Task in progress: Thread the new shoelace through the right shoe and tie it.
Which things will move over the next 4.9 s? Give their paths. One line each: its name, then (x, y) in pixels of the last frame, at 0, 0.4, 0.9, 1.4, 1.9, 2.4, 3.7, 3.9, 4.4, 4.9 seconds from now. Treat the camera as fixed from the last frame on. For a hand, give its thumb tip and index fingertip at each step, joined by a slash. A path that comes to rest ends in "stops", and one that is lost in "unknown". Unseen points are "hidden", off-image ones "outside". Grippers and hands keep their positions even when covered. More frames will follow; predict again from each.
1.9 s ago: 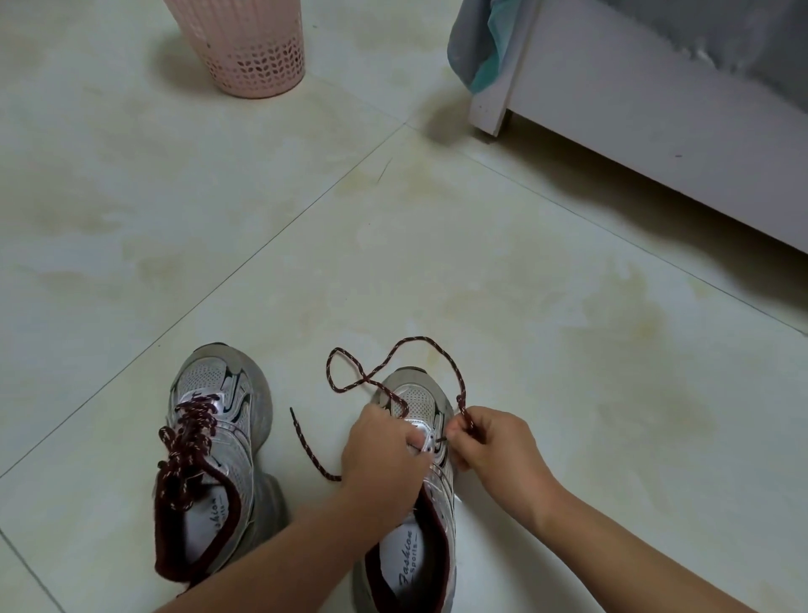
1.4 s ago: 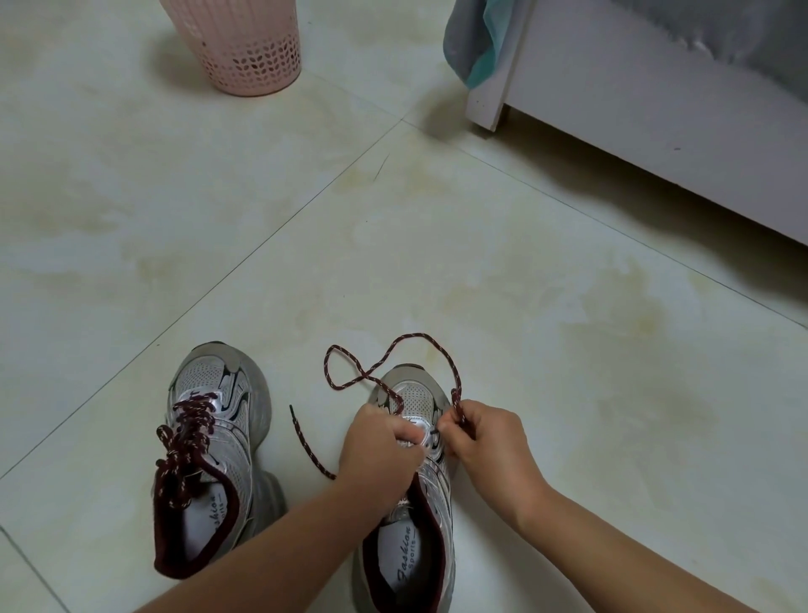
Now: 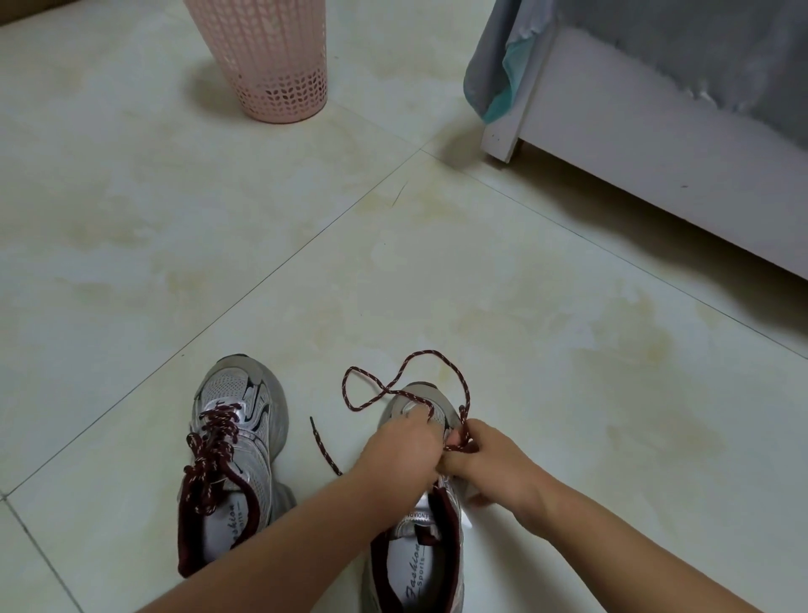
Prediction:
silver sneaker with maroon lining: (420, 506) (419, 510) (419, 516) (417, 515) (408, 517) (408, 525) (408, 525) (408, 525) (408, 512) (408, 513)
loose maroon patterned shoelace: (405, 363) (404, 364) (402, 369) (419, 362) (413, 406) (367, 416) (433, 475) (434, 475) (357, 387) (355, 384)
left hand: (428, 445)/(430, 429) (425, 421)/(420, 438) (423, 457)/(416, 438) (425, 430)/(418, 447) (408, 405)/(391, 424) (357, 345)/(380, 339) (420, 411)/(427, 421) (409, 418)/(411, 420) (386, 434)/(386, 449) (383, 425)/(387, 442)
right hand: (439, 460)/(449, 452) (422, 478)/(442, 449) (430, 477)/(448, 458) (431, 475)/(450, 457) (414, 463)/(432, 402) (485, 509)/(446, 491) (402, 422)/(408, 426) (407, 423)/(403, 425) (421, 457)/(425, 468) (413, 457)/(428, 463)

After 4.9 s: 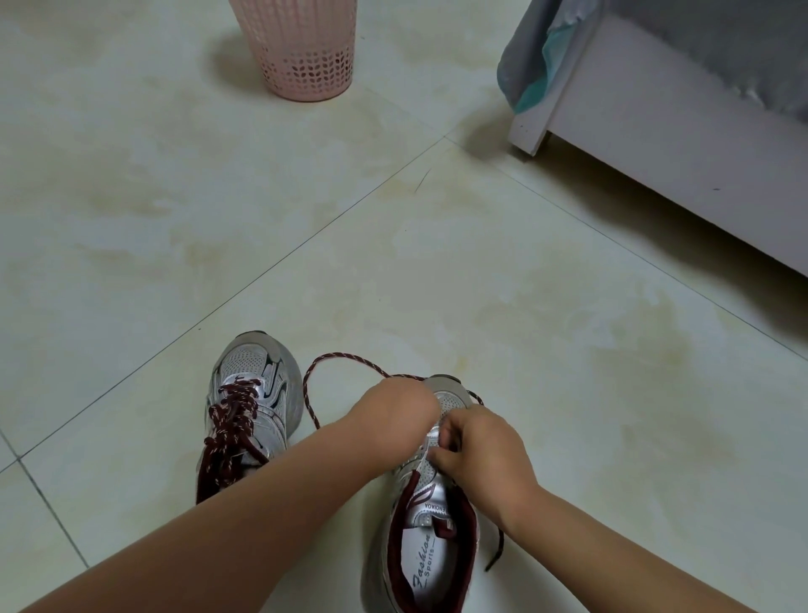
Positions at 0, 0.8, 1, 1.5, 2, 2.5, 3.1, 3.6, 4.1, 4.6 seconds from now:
silver sneaker with maroon lining: (427, 498) (430, 510) (442, 523) (440, 527) (436, 517) (447, 524) (445, 528) (441, 520) stops
loose maroon patterned shoelace: (376, 368) (380, 371) (381, 372) (384, 373) (444, 384) (432, 460) (462, 427) (493, 458) (502, 463) (460, 406)
left hand: (402, 411)/(408, 427) (410, 480)/(414, 436) (427, 511)/(416, 448) (422, 499)/(420, 435) (405, 487)/(405, 469) (320, 386)/(338, 384) (445, 462)/(455, 426) (422, 481)/(441, 406) (520, 457)/(510, 457) (447, 347)/(460, 368)
right hand: (432, 444)/(448, 450) (441, 480)/(432, 454) (464, 517)/(443, 492) (439, 492)/(427, 481) (524, 460)/(535, 483) (503, 411)/(509, 438) (457, 470)/(481, 484) (616, 388)/(653, 427) (494, 427)/(517, 454) (493, 510)/(509, 523)

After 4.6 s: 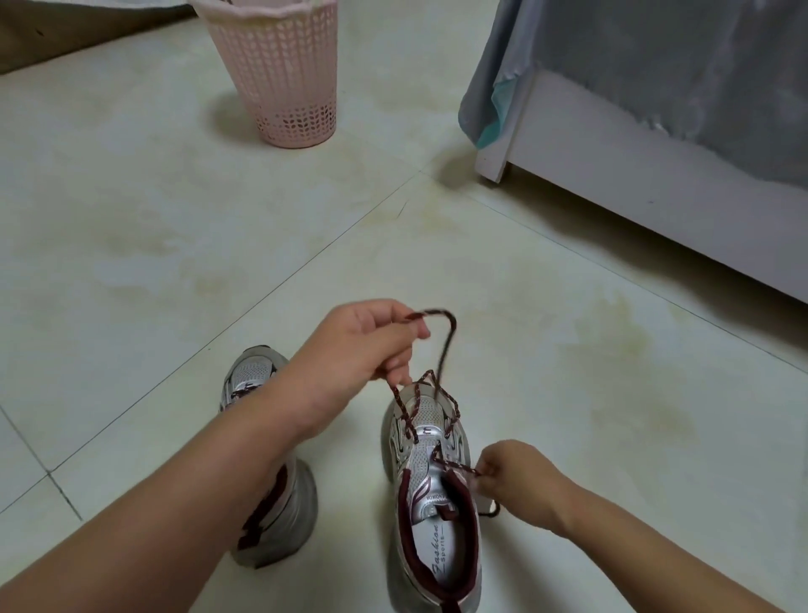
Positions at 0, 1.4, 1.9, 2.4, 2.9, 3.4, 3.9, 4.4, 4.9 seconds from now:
loose maroon patterned shoelace: (436, 383) (443, 461) (440, 409) (394, 335) (455, 417) (453, 409) (411, 463) (438, 438) (419, 426)
left hand: (417, 327)/(425, 339) (461, 397)/(474, 391) (440, 339)/(455, 363) outside/(337, 20) (459, 436)/(441, 431) (438, 450)/(429, 435) (454, 416)/(448, 438) (444, 437)/(420, 449) (424, 418)/(394, 424)
right hand: (474, 479)/(489, 490) (446, 411)/(436, 432) (434, 470)/(461, 444) (466, 475)/(460, 464) (466, 477)/(464, 467) (460, 478)/(462, 467) (466, 478)/(461, 465) (460, 479)/(459, 466) (450, 493)/(456, 465)

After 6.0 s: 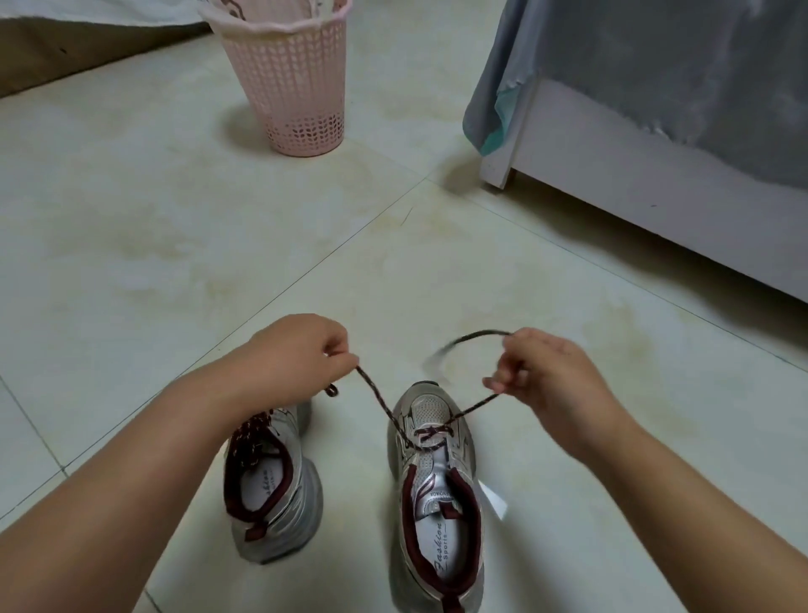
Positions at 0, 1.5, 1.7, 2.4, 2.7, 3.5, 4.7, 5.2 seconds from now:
silver sneaker with maroon lining: (436, 495) (436, 495) (444, 495) (439, 490) (439, 491) (433, 495) (422, 507) (424, 510)
loose maroon patterned shoelace: (429, 436) (470, 429) (462, 429) (451, 418) (452, 418) (452, 416) (411, 457) (418, 458)
left hand: (356, 353)/(334, 371) (458, 402)/(462, 406) (440, 438)/(449, 445) (439, 430)/(446, 431) (439, 430)/(444, 431) (429, 370)/(422, 368) (406, 410)/(403, 402) (468, 399)/(473, 398)
right hand: (497, 342)/(508, 358) (517, 363)/(500, 355) (478, 410)/(475, 422) (481, 438)/(469, 441) (463, 431)/(453, 437) (441, 493)/(469, 484) (454, 505)/(464, 515) (413, 450)/(418, 382)

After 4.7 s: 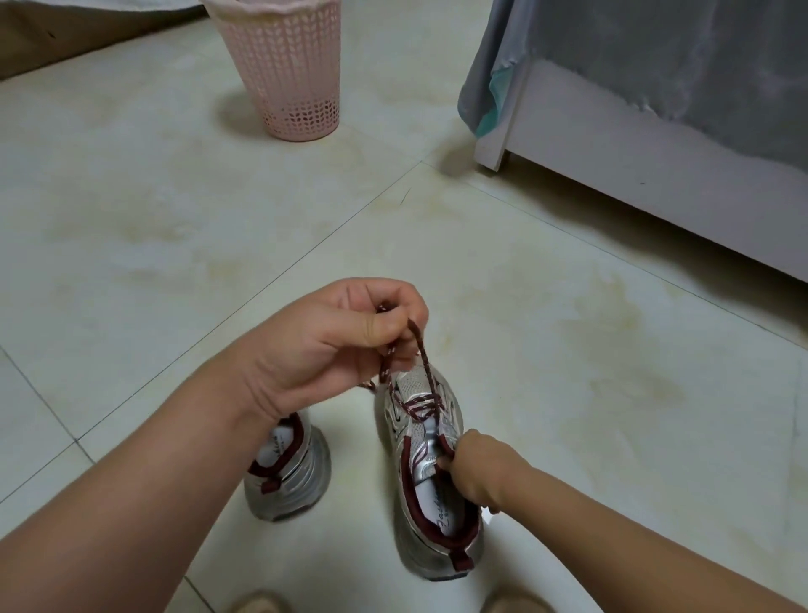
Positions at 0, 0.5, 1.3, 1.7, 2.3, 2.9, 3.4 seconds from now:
loose maroon patterned shoelace: (427, 373) (425, 407) (418, 401) (444, 383) (395, 380) (387, 420) (408, 404)
left hand: (423, 327)/(417, 331) (470, 354)/(475, 351) (433, 361)/(430, 370) (378, 313)/(394, 320) (310, 305)/(331, 304) (394, 403)/(396, 405) (397, 407)/(397, 413)
right hand: (457, 461)/(467, 468) (421, 398)/(423, 340) (419, 399)/(414, 370) (474, 369)/(481, 366) (431, 394)/(405, 397) (403, 401)/(404, 399) (415, 411)/(399, 407)

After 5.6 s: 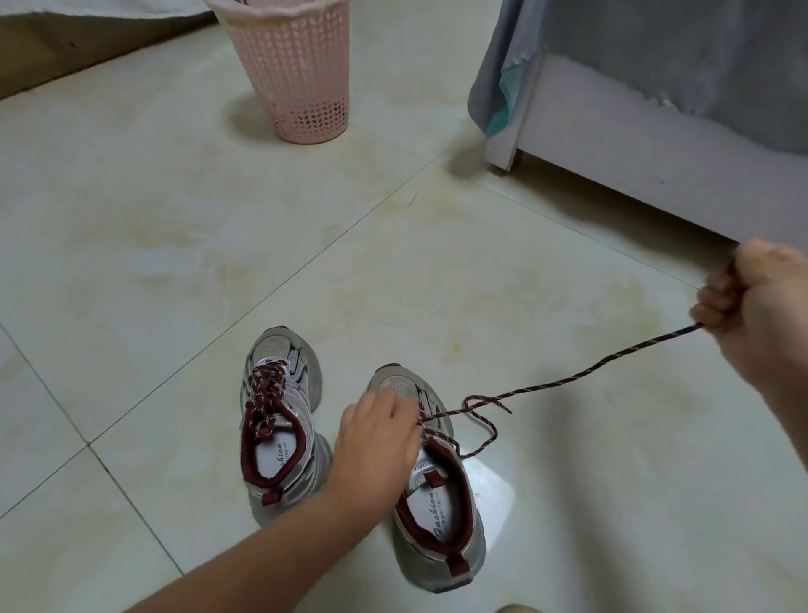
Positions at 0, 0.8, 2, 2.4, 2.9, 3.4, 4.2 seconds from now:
loose maroon patterned shoelace: (486, 402) (498, 420) (414, 415) (415, 411) (431, 411) (415, 407) (406, 417)
left hand: (420, 425)/(413, 418) (430, 410)/(431, 408) (394, 404)/(396, 397) (413, 417)/(417, 422) (412, 423)/(409, 433) (385, 386)/(382, 404) (347, 395)/(343, 394)
right hand: (728, 244)/(740, 268) (579, 320)/(576, 329) (444, 404)/(434, 411) (437, 419)/(429, 426) (424, 456)/(446, 436) (450, 458)/(457, 450) (467, 468)/(464, 452)

